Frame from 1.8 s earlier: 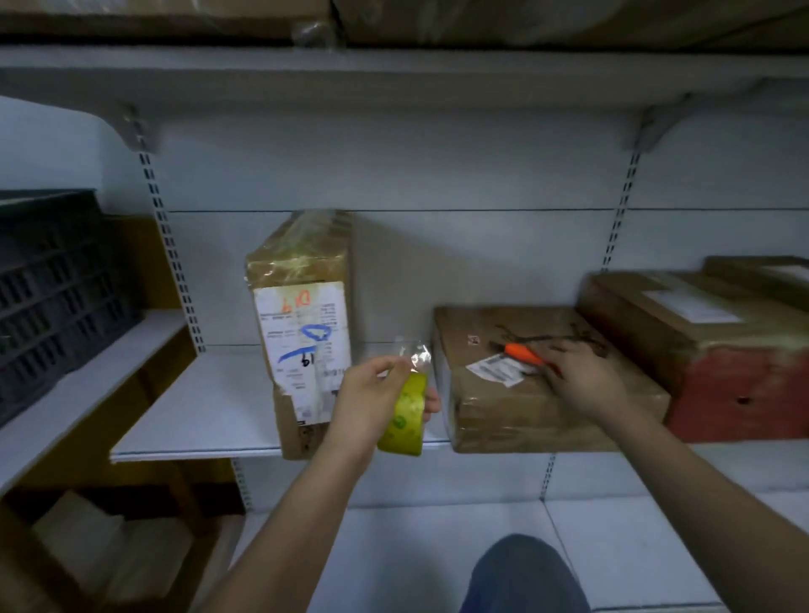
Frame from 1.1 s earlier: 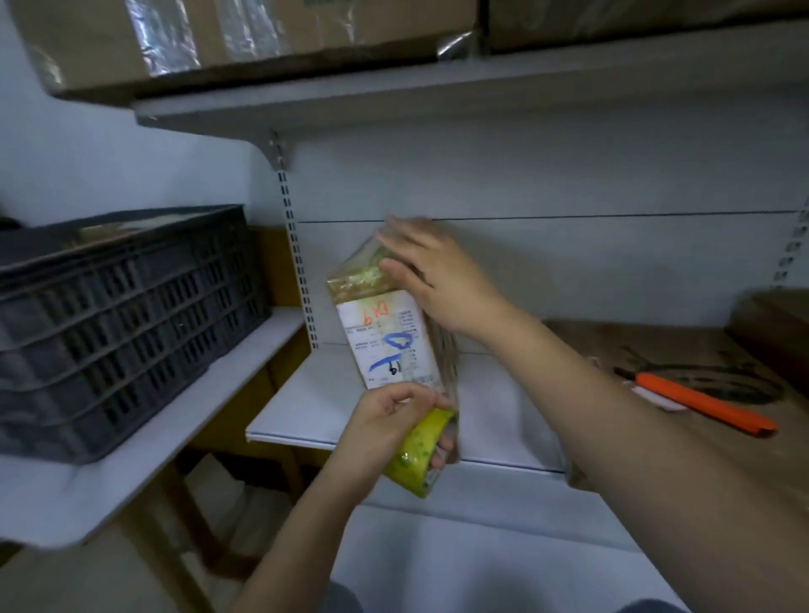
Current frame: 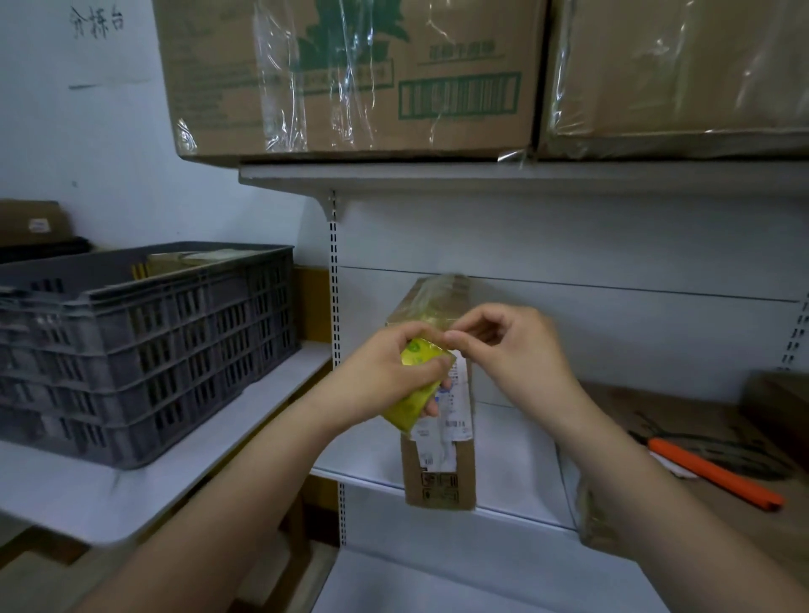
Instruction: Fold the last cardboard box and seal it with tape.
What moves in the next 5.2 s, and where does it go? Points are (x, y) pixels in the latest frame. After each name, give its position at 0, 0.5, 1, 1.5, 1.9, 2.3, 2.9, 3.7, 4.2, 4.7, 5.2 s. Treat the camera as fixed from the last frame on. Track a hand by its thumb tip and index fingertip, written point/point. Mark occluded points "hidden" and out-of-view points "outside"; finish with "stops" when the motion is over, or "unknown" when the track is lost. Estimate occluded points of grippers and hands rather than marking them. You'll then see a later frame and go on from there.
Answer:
brown cardboard box with shipping labels: (439, 392) (439, 392) (439, 392) (454, 383) (484, 383) (480, 387) (475, 383) (465, 352) (458, 353) (451, 351) (451, 351)
yellow-green roll of clear tape: (415, 383) (350, 335) (346, 335) (395, 341) (441, 338) (439, 340) (471, 356) (507, 360) (497, 355) (477, 358) (468, 397)
orange utility knife: (710, 473) (710, 473) (710, 473) (710, 473) (710, 473) (710, 473) (710, 473) (678, 427) (535, 290) (539, 361) (625, 388)
left hand: (449, 358)/(453, 345) (393, 330)/(388, 283) (375, 328)/(374, 301) (415, 331)/(431, 289) (466, 332)/(484, 287) (465, 332)/(483, 304) (495, 346)/(495, 308) (536, 349)/(522, 341) (519, 348)/(502, 324) (504, 338)/(498, 341) (494, 363)/(489, 375)
right hand: (439, 336)/(446, 334) (501, 299)/(505, 308) (502, 313)/(502, 322) (498, 332)/(498, 344) (574, 310)/(574, 299) (535, 330)/(519, 315) (498, 331)/(492, 309) (678, 431)/(692, 439) (522, 300)/(534, 304) (538, 368)/(547, 368) (628, 412)/(640, 392)

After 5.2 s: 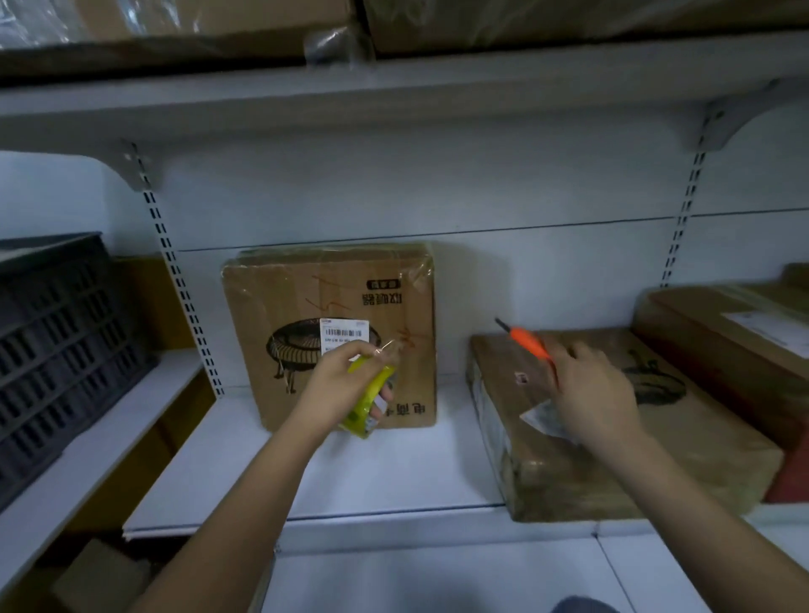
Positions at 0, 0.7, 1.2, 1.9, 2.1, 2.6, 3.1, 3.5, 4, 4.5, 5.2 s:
brown cardboard box with shipping labels: (335, 337) (335, 337) (335, 337) (335, 337) (335, 337) (338, 346) (341, 345) (340, 351) (344, 387) (330, 387) (267, 400)
yellow-green roll of clear tape: (367, 396) (384, 548) (403, 579) (390, 554) stops
orange utility knife: (535, 346) (561, 407) stops
left hand: (388, 352)/(385, 365) (392, 500)/(395, 508) (393, 509)/(408, 537) (369, 502)/(355, 549) (306, 333)/(302, 352) (319, 278)/(317, 261) (323, 279)/(321, 263) (235, 274)/(236, 259) (251, 299)/(254, 275) (310, 312)/(296, 258) (243, 341)/(219, 283)
right hand: (541, 371)/(549, 345) (395, 489)/(400, 495) (396, 504)/(395, 512) (413, 457)/(420, 451) (461, 321)/(460, 301) (415, 275)/(415, 255) (401, 282)/(415, 257) (422, 287)/(426, 257) (342, 264)/(391, 268) (349, 238)/(339, 243) (256, 308)/(265, 276)

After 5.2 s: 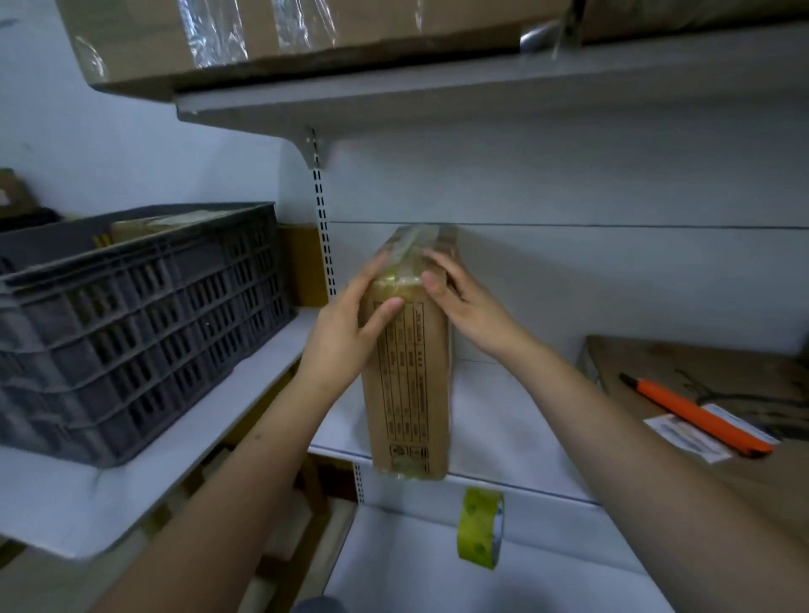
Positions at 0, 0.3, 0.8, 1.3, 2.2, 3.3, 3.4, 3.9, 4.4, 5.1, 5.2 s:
brown cardboard box with shipping labels: (410, 351) (394, 355) (394, 355) (394, 355) (394, 355) (422, 351) (429, 351) (434, 354) (433, 348) (415, 319) (415, 319)
yellow-green roll of clear tape: (480, 527) (480, 527) (489, 536) (493, 554) (253, 310) (347, 310) (364, 306) (378, 307) (415, 323) (465, 320) (468, 320)
orange utility knife: (698, 416) (698, 416) (698, 416) (698, 416) (698, 416) (698, 416) (698, 416) (698, 416) (698, 416) (685, 409) (682, 406)
left hand: (401, 297)/(386, 247) (345, 414)/(355, 412) (496, 487)/(492, 505) (503, 488)/(513, 502) (295, 303)/(307, 269) (374, 300)/(388, 239) (393, 296)/(411, 246) (416, 291)/(433, 249) (435, 295)/(427, 258) (498, 293)/(486, 286) (498, 293)/(487, 288)
right hand: (418, 270)/(417, 246) (493, 394)/(494, 371) (518, 458)/(506, 438) (525, 444)/(510, 444) (371, 272)/(378, 295) (474, 315)/(467, 318) (488, 315)/(475, 317) (491, 283)/(481, 267) (466, 274)/(455, 261) (684, 423)/(709, 431) (689, 415)/(710, 420)

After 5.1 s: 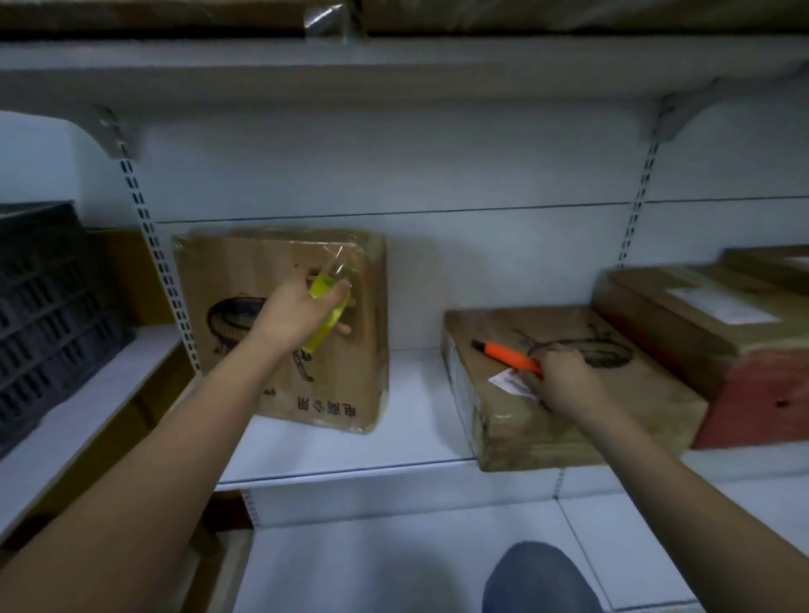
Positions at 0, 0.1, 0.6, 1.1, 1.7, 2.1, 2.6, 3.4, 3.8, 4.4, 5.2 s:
yellow-green roll of clear tape: (322, 312) (325, 312) (301, 326) (296, 319) (296, 315) (294, 317) (283, 341) (303, 415) (354, 482) (457, 544) (451, 510)
orange utility knife: (516, 359) (513, 357) (368, 291) (361, 313) (345, 293) (372, 323) (387, 357) (386, 404) (386, 437) stops
left hand: (349, 281)/(339, 275) (349, 281)/(341, 278) (322, 296)/(310, 293) (313, 288)/(306, 286) (316, 287)/(308, 282) (317, 287)/(308, 283) (306, 310)/(297, 309) (312, 385)/(314, 378) (361, 444)/(361, 438) (454, 499)/(443, 486) (432, 464)/(441, 466)
right hand: (518, 370)/(536, 372) (521, 363)/(536, 364) (372, 308)/(375, 286) (369, 324)/(377, 312) (357, 303)/(366, 297) (383, 335)/(381, 322) (396, 365)/(400, 361) (311, 366)/(311, 362) (362, 424)/(360, 429) (454, 456)/(443, 458) (456, 462)/(454, 419)

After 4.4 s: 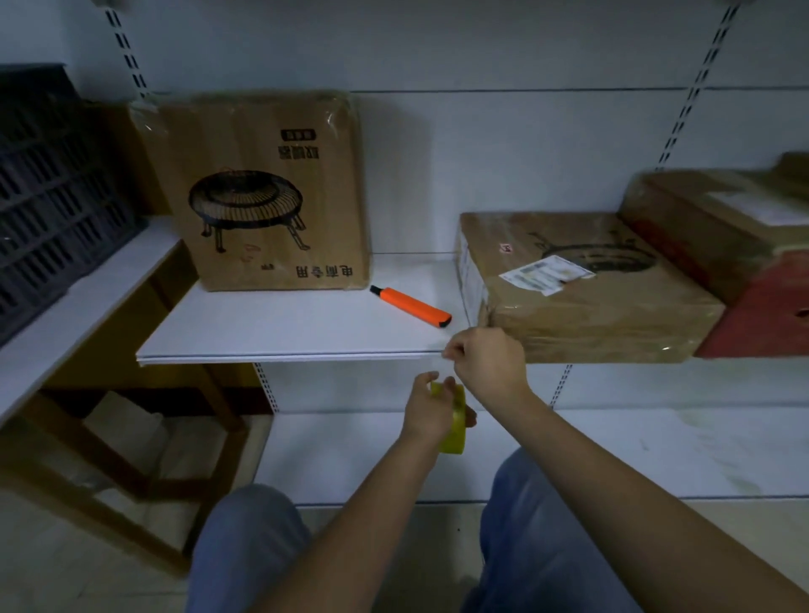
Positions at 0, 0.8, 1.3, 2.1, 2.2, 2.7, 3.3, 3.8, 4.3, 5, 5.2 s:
brown cardboard box with shipping labels: (257, 193) (257, 193) (257, 193) (257, 193) (257, 193) (257, 193) (266, 191) (251, 187) (311, 271) (366, 266) (375, 274)
yellow-green roll of clear tape: (451, 418) (448, 394) (443, 389) (446, 382) stops
orange utility knife: (412, 306) (412, 306) (412, 306) (402, 263) (441, 224) (536, 263) stops
left hand: (451, 381)/(443, 372) (434, 354)/(442, 359) (440, 335)/(439, 361) (341, 338)/(343, 316) (341, 336)/(344, 314) (317, 263)/(318, 255) (249, 137)/(241, 110) (145, 79)/(119, 64) (195, 234)/(221, 253) (263, 261)/(276, 252) (272, 269)/(283, 259)
right hand: (455, 345)/(445, 347) (457, 354)/(459, 314) (463, 379)/(451, 330) (427, 285)/(419, 259) (464, 258)/(464, 226) (475, 222)/(481, 200) (329, 126)/(327, 103) (329, 142)/(319, 120) (411, 218)/(415, 233) (418, 277)/(430, 254) (385, 333)/(383, 264)

